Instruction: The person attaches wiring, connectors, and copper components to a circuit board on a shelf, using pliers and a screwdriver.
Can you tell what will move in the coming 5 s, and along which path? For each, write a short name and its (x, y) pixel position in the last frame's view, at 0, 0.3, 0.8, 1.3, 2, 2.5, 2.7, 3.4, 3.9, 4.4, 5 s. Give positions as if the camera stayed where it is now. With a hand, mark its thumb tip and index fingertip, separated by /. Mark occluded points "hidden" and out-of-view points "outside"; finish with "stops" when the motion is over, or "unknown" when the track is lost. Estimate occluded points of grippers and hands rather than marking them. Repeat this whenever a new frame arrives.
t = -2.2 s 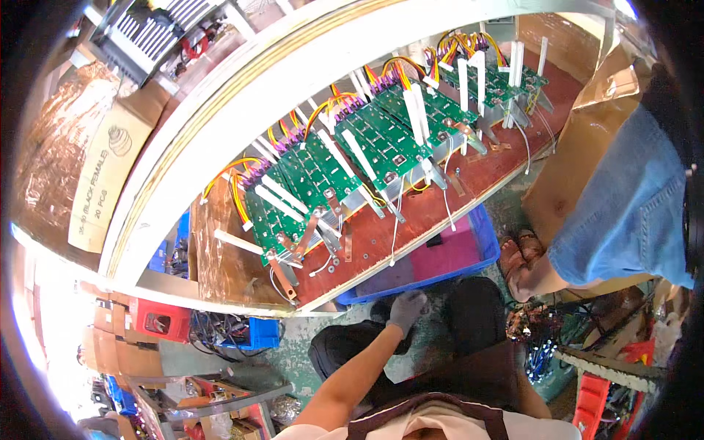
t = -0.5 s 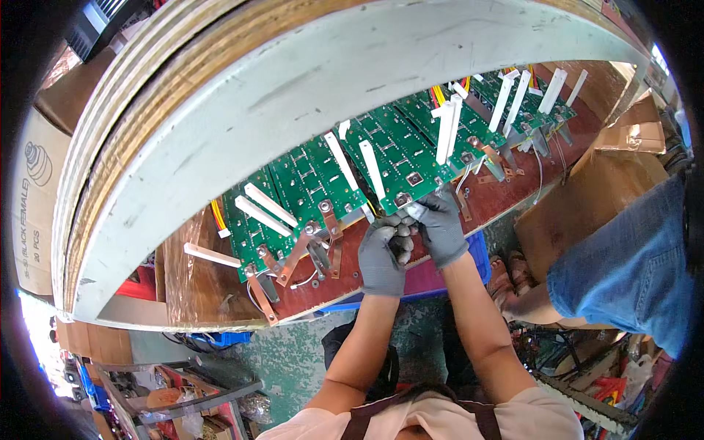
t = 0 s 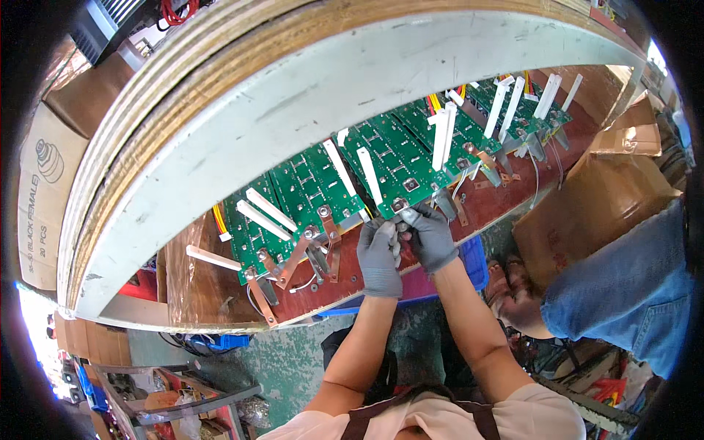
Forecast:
long flat copper strip: (460, 211) (460, 211) (460, 211) (460, 211) (460, 211) (456, 227) (456, 228) (451, 232) (411, 237) stops
left hand: (388, 226)/(390, 224) (389, 220)/(391, 215) (382, 207)/(391, 211) (386, 207)/(393, 211) (383, 208)/(390, 210) (381, 209)/(392, 211) (383, 210)/(395, 210) (382, 208)/(393, 210) (383, 209)/(389, 218) (395, 211)/(395, 206) (395, 214)/(398, 215)
right hand: (404, 209)/(400, 205) (406, 212)/(401, 210) (411, 217)/(406, 204) (463, 212)/(457, 200) (464, 248)/(459, 231) (462, 246)/(457, 235) (480, 230)/(481, 220) (453, 222)/(460, 183) (402, 211)/(415, 207) (403, 237)/(414, 234) (438, 230)/(438, 226)

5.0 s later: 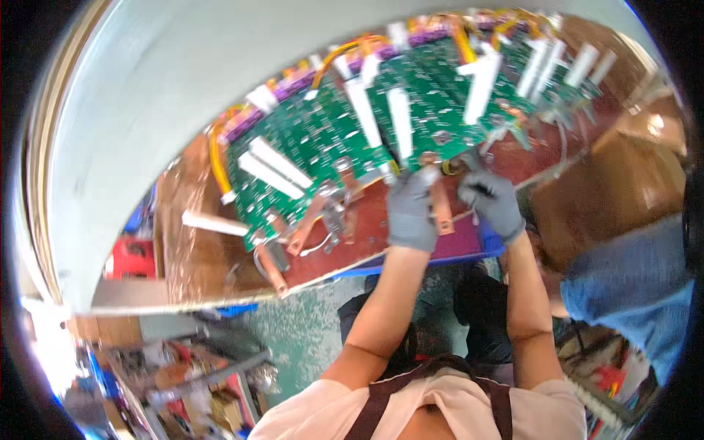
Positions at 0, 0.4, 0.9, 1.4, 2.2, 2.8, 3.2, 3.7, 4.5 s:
long flat copper strip: (439, 200) (441, 196) (445, 192) (439, 200) (445, 198) (441, 195) (432, 199) (425, 202) (405, 199)
left hand: (417, 171)/(420, 172) (425, 169)/(424, 161) (428, 167)/(424, 161) (422, 172)/(422, 169) (430, 174)/(429, 160) (427, 172)/(427, 161) (417, 178)/(424, 175) (411, 172)/(414, 173) (406, 171)/(406, 166)
right hand: (462, 191)/(462, 186) (431, 242)/(423, 232) (342, 265)/(329, 251) (412, 238)/(406, 231) (443, 173)/(428, 162) (432, 217)/(432, 201) (422, 228)/(426, 208) (485, 185)/(488, 180) (491, 166)/(493, 157)

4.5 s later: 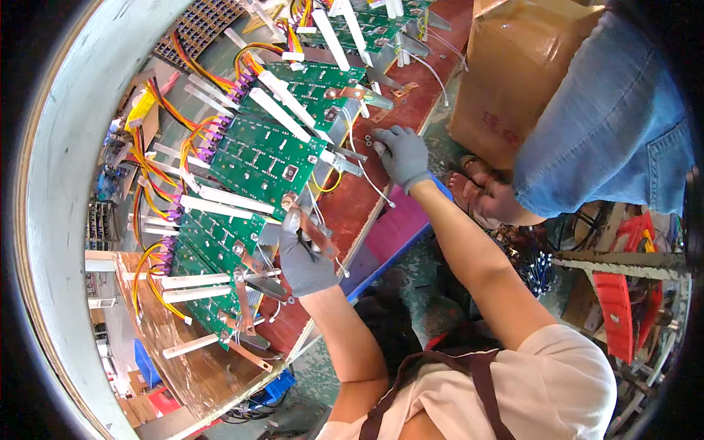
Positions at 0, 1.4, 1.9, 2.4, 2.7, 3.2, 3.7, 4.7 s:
long flat copper strip: (313, 230) (337, 217) (335, 215) (340, 211) (339, 212) (336, 216) (334, 220) (330, 229)
left hand: (293, 211)/(294, 204) (312, 205)/(309, 192) (313, 203)/(306, 194) (315, 198)/(310, 187) (314, 198)/(310, 186) (314, 202)/(309, 189) (311, 209)/(307, 197) (303, 208)/(303, 196)
right hand: (383, 141)/(381, 131) (301, 192)/(289, 180) (298, 188)/(284, 184) (294, 196)/(292, 187) (295, 195)/(292, 186) (297, 194)/(292, 182) (293, 199)/(297, 189) (291, 200)/(299, 189)

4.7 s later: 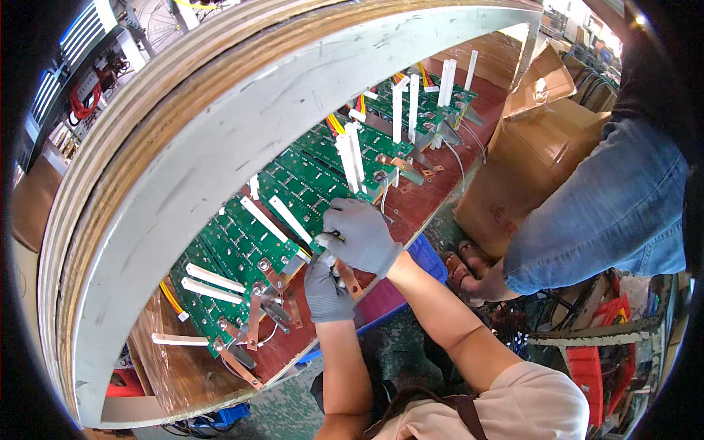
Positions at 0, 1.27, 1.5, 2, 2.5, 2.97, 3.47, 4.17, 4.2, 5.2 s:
long flat copper strip: (345, 274) (350, 270) (351, 269) (349, 270) (348, 273) (339, 276) (330, 280) (349, 278) stops
left hand: (327, 250)/(328, 239) (332, 253)/(331, 240) (333, 252)/(332, 240) (331, 250)/(330, 242) (326, 251)/(330, 250) (305, 253)/(309, 253) (307, 250)/(320, 256) (329, 255)/(332, 251) (329, 254)/(333, 249) (329, 254)/(332, 245)
right hand: (324, 239)/(335, 231) (330, 237)/(330, 231) (333, 238)/(331, 231) (332, 237)/(334, 230) (329, 236)/(335, 231) (317, 252)/(320, 238) (322, 246)/(326, 230) (330, 239)/(338, 233) stops

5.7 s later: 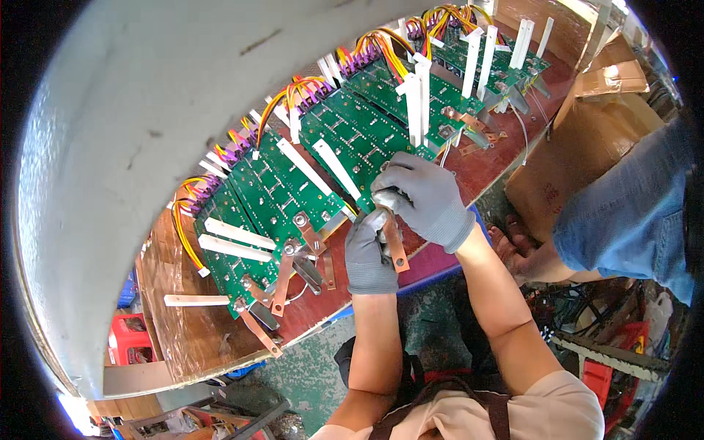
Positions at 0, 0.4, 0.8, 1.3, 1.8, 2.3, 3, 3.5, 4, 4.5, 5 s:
long flat copper strip: (394, 240) (393, 241) (394, 241) (393, 242) (389, 237) (392, 236) (400, 233) (402, 231) (403, 228) (402, 227) (409, 218)
left hand: (376, 215)/(378, 204) (373, 215)/(377, 202) (376, 214)/(381, 201) (374, 212)/(379, 200) (371, 210)/(375, 205) (376, 212)/(378, 206) (370, 209)/(384, 207) (359, 197)/(364, 203) (382, 202)/(386, 203) (372, 211)/(382, 206) (360, 225)/(386, 202)
right hand: (383, 193)/(384, 187) (376, 194)/(387, 183) (371, 195)/(392, 187) (373, 198)/(388, 181) (392, 178)/(393, 180) (392, 188)/(391, 183) (391, 190)/(387, 176) (370, 201)/(377, 184) (391, 182)/(393, 175) (480, 139)/(462, 169) (434, 224)/(428, 208)

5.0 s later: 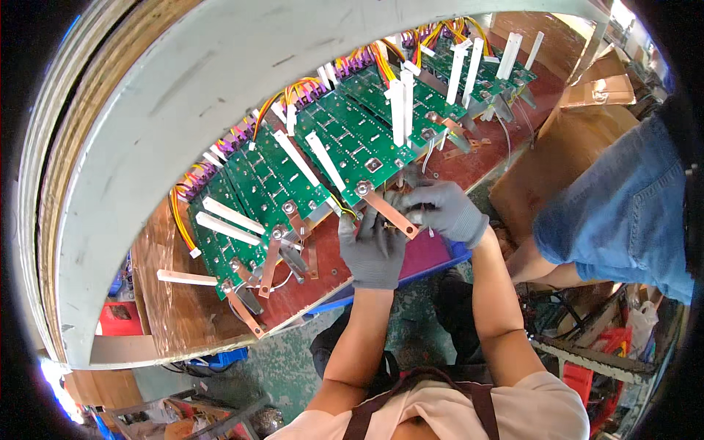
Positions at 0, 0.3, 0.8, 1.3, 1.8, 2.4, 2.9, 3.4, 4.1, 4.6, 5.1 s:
long flat copper strip: (389, 212) (390, 214) (379, 219) (375, 220) (374, 222) (388, 219) (394, 219) (380, 217) (382, 218) stops
short bent copper bracket: hidden hidden hidden hidden hidden hidden hidden hidden hidden (425, 178) (414, 167)
left hand: (344, 217)/(369, 196) (346, 210)/(383, 185) (350, 207)/(361, 191) (354, 206)/(370, 195) (348, 208)/(365, 193) (371, 183)/(376, 173) (374, 181)/(382, 176) (348, 177)/(367, 178) (354, 180)/(364, 173) stops
right hand: (413, 218)/(408, 203) (399, 226)/(401, 213) (392, 180)/(389, 165) (386, 169)/(383, 171) (377, 174)/(377, 178) (395, 184)/(393, 190) (415, 185)/(402, 186) (410, 228)/(410, 225) (400, 218)/(399, 210) (432, 174)/(426, 181) (431, 157)/(424, 165)

